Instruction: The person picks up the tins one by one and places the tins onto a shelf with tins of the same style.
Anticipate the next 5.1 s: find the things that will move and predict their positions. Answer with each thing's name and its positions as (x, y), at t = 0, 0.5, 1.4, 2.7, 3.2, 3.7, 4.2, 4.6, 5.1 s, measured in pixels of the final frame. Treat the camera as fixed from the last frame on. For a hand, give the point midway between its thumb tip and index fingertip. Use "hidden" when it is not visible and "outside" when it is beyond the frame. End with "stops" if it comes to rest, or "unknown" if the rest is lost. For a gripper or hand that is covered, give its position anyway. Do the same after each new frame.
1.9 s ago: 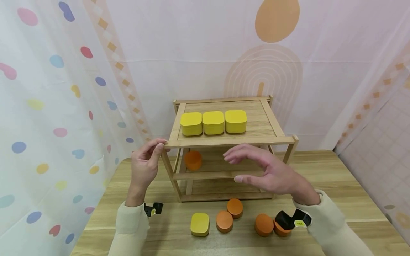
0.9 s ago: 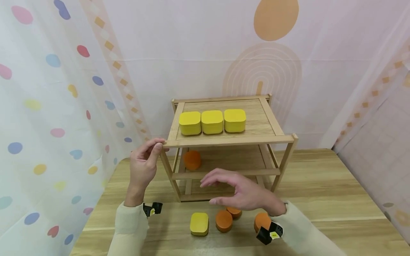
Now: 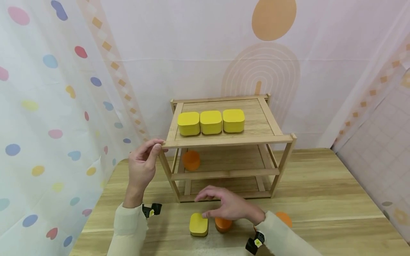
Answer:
yellow square tin: (199, 224) (199, 224) (199, 224) (199, 224) (198, 224) (198, 222) (198, 217) (200, 213) (203, 209)
right hand: (189, 207) (188, 213) (188, 222) (187, 224) (187, 223) (186, 221) (186, 215) (188, 212) (191, 209)

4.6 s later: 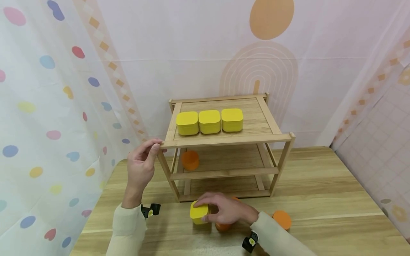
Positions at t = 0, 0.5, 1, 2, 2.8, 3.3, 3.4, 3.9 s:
yellow square tin: (199, 213) (202, 208) (206, 204) (210, 195) (217, 183) (225, 170) (228, 166) (243, 149)
right hand: (188, 212) (191, 208) (195, 203) (199, 196) (207, 185) (216, 173) (219, 170) (233, 151)

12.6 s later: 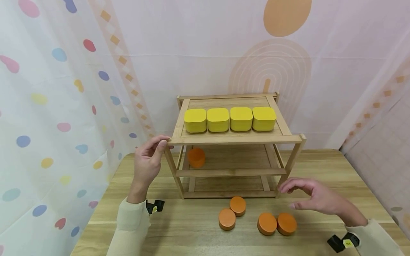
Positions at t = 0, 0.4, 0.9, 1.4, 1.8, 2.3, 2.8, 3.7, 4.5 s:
right hand: (275, 198) (277, 207) (278, 216) (278, 217) (279, 219) stops

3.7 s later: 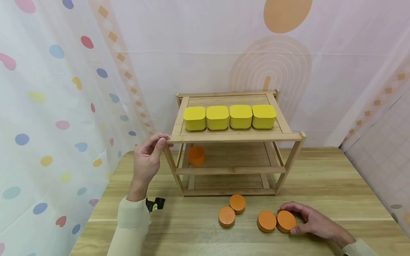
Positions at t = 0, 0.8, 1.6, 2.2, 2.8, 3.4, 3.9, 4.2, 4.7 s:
orange round tin: (286, 221) (286, 219) (286, 216) (286, 214) (284, 208) (280, 202) (271, 194) (265, 190) (253, 181)
right hand: (276, 216) (277, 219) (278, 215) (277, 214) (275, 208) (271, 204) (263, 197) (256, 192) (245, 185)

